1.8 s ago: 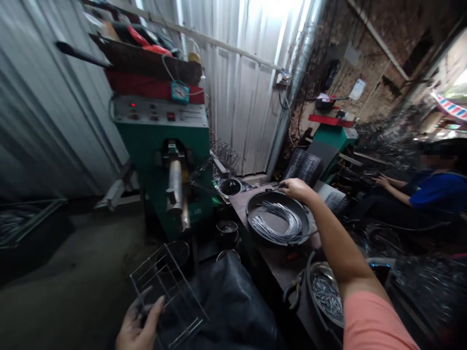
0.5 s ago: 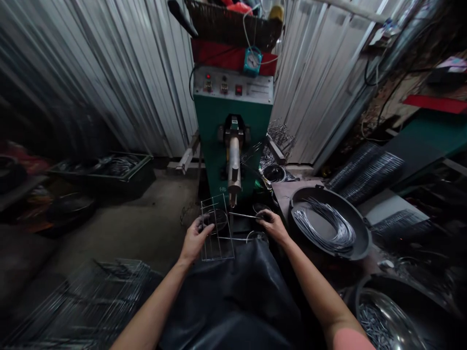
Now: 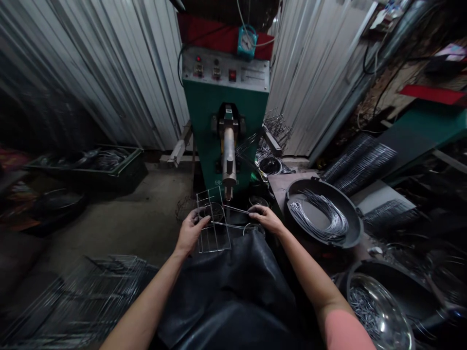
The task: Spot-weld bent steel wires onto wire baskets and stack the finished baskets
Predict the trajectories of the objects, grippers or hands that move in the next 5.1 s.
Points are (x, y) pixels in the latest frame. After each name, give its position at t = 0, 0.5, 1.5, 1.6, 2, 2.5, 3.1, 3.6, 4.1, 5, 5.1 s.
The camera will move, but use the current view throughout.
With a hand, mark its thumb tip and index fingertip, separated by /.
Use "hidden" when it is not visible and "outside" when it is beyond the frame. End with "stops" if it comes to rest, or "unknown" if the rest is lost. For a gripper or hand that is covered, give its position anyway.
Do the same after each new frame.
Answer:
rectangular wire basket: (213, 221) (215, 219) (217, 216) (217, 217) (215, 215) (216, 216) (216, 215) (217, 213) (218, 211) stops
bent steel handle wires: (238, 211) (241, 205) (242, 202) (242, 202) (242, 200) (242, 200) (245, 201) (248, 202) (241, 202) stops
left hand: (210, 216)/(207, 208) (214, 212)/(210, 205) (216, 206)/(214, 199) (216, 206)/(213, 199) (216, 203)/(214, 198) (216, 204)/(215, 200) (216, 204)/(214, 199) (215, 204)/(210, 199) (215, 204)/(210, 199) (216, 198)/(211, 194) (216, 198)/(212, 194)
right hand: (249, 214)/(247, 214) (250, 205)/(248, 206) (252, 201)/(250, 202) (252, 200)/(249, 201) (251, 198)/(249, 199) (251, 199)/(250, 200) (261, 203)/(257, 199) (256, 209)/(256, 208) (243, 204)/(241, 203) (243, 197)/(242, 198) (243, 197)/(243, 197)

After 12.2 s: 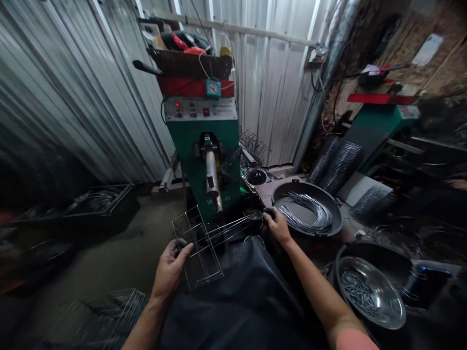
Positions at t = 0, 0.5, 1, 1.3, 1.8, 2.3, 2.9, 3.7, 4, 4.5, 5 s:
rectangular wire basket: (198, 247) (189, 249) (204, 241) (208, 238) (213, 230) (214, 228) (213, 229) (211, 223) stops
bent steel handle wires: (233, 227) (231, 227) (227, 229) (226, 225) (229, 217) (229, 215) (228, 216) (226, 211) stops
left hand: (193, 244)/(187, 246) (182, 245)/(177, 246) (199, 235)/(195, 239) (203, 229)/(199, 232) (207, 221)/(204, 226) (207, 219)/(204, 223) (207, 218)/(203, 222) (205, 215)/(201, 220) (205, 213)/(200, 217) stops
right hand: (264, 214)/(263, 212) (254, 214)/(253, 213) (225, 222)/(223, 222) (225, 217)/(226, 217) (229, 211)/(230, 211) (227, 209)/(230, 209) (227, 215)/(228, 211) (226, 212)/(228, 211) (224, 209)/(227, 209) stops

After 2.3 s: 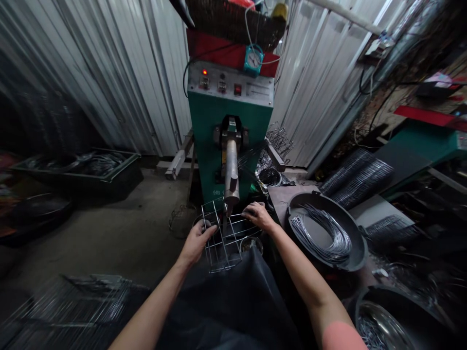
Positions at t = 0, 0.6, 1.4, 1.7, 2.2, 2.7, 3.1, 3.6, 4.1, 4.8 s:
rectangular wire basket: (222, 236) (221, 239) (220, 230) (218, 230) (219, 230) (219, 232) (220, 237) (218, 241) (190, 282) outside
bent steel handle wires: (242, 225) (241, 226) (239, 219) (239, 219) (240, 219) (241, 219) (240, 225) (241, 229) (237, 234) (217, 227)
left hand: (217, 226)/(211, 229) (218, 225)/(211, 228) (216, 221)/(209, 224) (215, 217)/(208, 220) (216, 216)/(209, 219) (216, 215)/(209, 218) (215, 225)/(208, 226) (217, 226)/(210, 228) (156, 268)/(154, 264) (186, 246)/(194, 225)
right hand: (241, 215)/(243, 216) (239, 223)/(241, 218) (239, 219)/(241, 217) (237, 214)/(240, 215) (236, 213)/(239, 213) (236, 213)/(239, 213) (238, 223)/(242, 223) (239, 224)/(242, 225) (272, 240)/(269, 233) (230, 238)/(230, 231)

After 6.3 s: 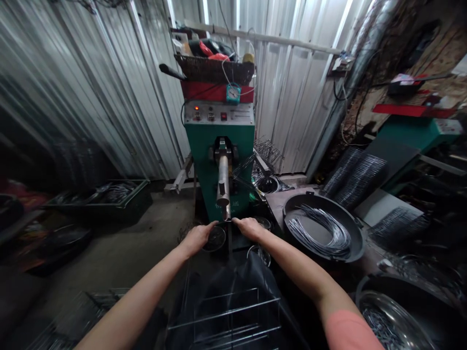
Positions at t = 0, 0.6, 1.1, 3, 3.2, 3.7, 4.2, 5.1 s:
rectangular wire basket: (225, 316) (224, 318) (225, 317) (238, 277) (238, 277) (235, 279) (235, 284) (235, 286)
left hand: (209, 233)/(218, 223) (212, 228)/(219, 223) (211, 229)/(217, 222) (221, 224)/(216, 229) (221, 223)/(217, 229) stops

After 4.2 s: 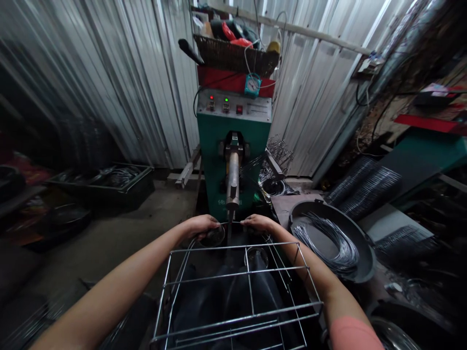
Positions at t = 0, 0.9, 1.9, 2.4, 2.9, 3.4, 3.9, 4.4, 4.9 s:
rectangular wire basket: (237, 297) (236, 298) outside (203, 348) (200, 324) outside (187, 335) (182, 332) (157, 331)
bent steel handle wires: (231, 223) (233, 223) (237, 248) (222, 272) (242, 226) (242, 231) (240, 226) (229, 230) (220, 237)
left hand: (225, 225)/(220, 232) (227, 223)/(221, 232) (214, 270)/(218, 256) (144, 317)/(148, 324) (162, 309)/(172, 299) (158, 325)/(166, 322) (148, 333)/(148, 335) outside outside
right hand: (241, 223)/(245, 231) (243, 223)/(247, 229) (256, 251)/(252, 247) (251, 273)/(243, 268) (276, 250)/(270, 250) (269, 253)/(264, 254) (266, 251)/(262, 246) (376, 331)/(378, 332) outside

